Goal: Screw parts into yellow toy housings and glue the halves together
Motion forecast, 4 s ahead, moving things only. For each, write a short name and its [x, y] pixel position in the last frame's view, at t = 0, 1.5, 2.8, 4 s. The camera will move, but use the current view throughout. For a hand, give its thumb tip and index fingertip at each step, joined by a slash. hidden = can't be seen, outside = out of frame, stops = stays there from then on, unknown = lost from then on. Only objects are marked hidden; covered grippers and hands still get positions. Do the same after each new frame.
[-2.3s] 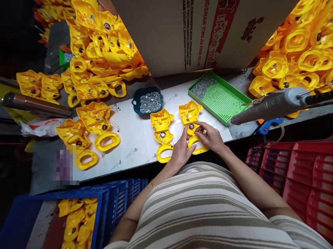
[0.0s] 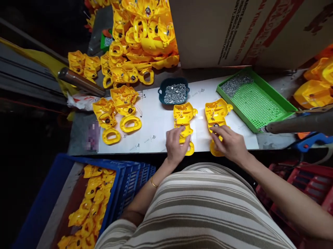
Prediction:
left hand: [190, 136]/[186, 127] [179, 134]/[179, 135] [180, 140]/[178, 135] [173, 133]/[176, 132]
right hand: [214, 135]/[209, 129] [177, 128]/[176, 129] [182, 141]/[179, 138] [184, 142]/[183, 140]

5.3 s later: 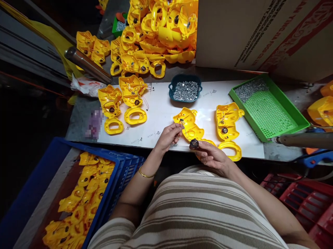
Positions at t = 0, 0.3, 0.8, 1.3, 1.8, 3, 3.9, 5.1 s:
yellow toy housing half with ring handle: [194, 133] [194, 133] [191, 132] [191, 132] [190, 133] [189, 134] [187, 134] [187, 136]
small round speaker with wires: [194, 145] [197, 133] [190, 134] stops
left hand: [183, 128]/[182, 129] [174, 128]/[172, 124] [189, 139]/[177, 118] [189, 138]/[178, 118] [190, 136]/[178, 117] [187, 136]/[184, 129] [183, 135]/[183, 130] [186, 150]/[190, 145]
right hand: [198, 144]/[195, 144] [197, 136]/[196, 134] [191, 135]/[192, 132] [191, 135]/[191, 132] [194, 136]/[192, 132] [183, 147]/[184, 149] [192, 140]/[195, 139] [196, 143]/[192, 142]

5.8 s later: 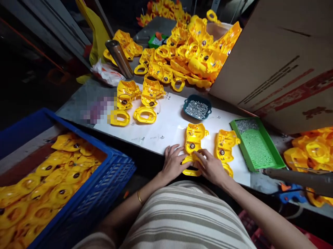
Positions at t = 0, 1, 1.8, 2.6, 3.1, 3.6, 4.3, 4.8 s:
yellow toy housing half with ring handle: [194, 147] [200, 147] [195, 147] [195, 148] [193, 146] [198, 152] stops
gray electric screwdriver: [303, 178] [303, 178] [303, 178] [303, 178] [303, 178] outside outside outside
left hand: [189, 161]/[189, 157] [201, 139]/[202, 127] [198, 136]/[200, 134] [199, 139]/[200, 137] [200, 138]/[199, 136] [204, 141]/[201, 138] [203, 141]/[205, 140] [203, 142]/[204, 141]
right hand: [199, 160]/[194, 151] [202, 134]/[200, 129] [205, 141]/[202, 137] [209, 144]/[205, 138] [293, 197]/[310, 200] [296, 166]/[297, 163] [306, 157]/[303, 155] [306, 157]/[302, 155]

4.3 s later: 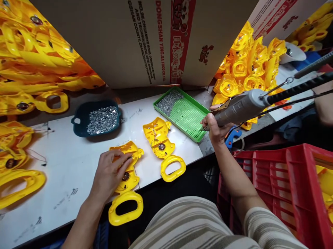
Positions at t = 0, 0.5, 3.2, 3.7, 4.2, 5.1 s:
yellow toy housing half with ring handle: [126, 178] [126, 178] [136, 180] [133, 180] stops
gray electric screwdriver: [238, 110] [239, 109] [222, 123] [229, 127] [237, 130] [244, 125]
left hand: [130, 160]/[134, 155] [130, 160]/[134, 155] [146, 150]/[146, 144] [156, 140]/[164, 130] [157, 137]/[161, 139] [161, 131]/[163, 130]
right hand: [208, 114]/[210, 110] [209, 113]/[211, 110] [183, 139]/[184, 127] unknown

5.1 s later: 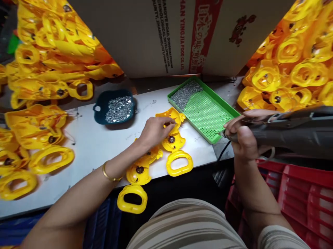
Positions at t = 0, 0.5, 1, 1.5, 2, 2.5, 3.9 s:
gray electric screwdriver: [286, 131] [301, 112] [292, 111] [262, 129] [240, 103] [219, 79] hidden
left hand: [173, 125]/[175, 125] [172, 124]/[172, 127] [173, 125]/[172, 126] [170, 122]/[168, 127] [168, 123]/[170, 128] stops
right hand: [241, 128]/[241, 119] [240, 115]/[243, 106] [235, 115]/[236, 108] [238, 127]/[231, 129] unknown

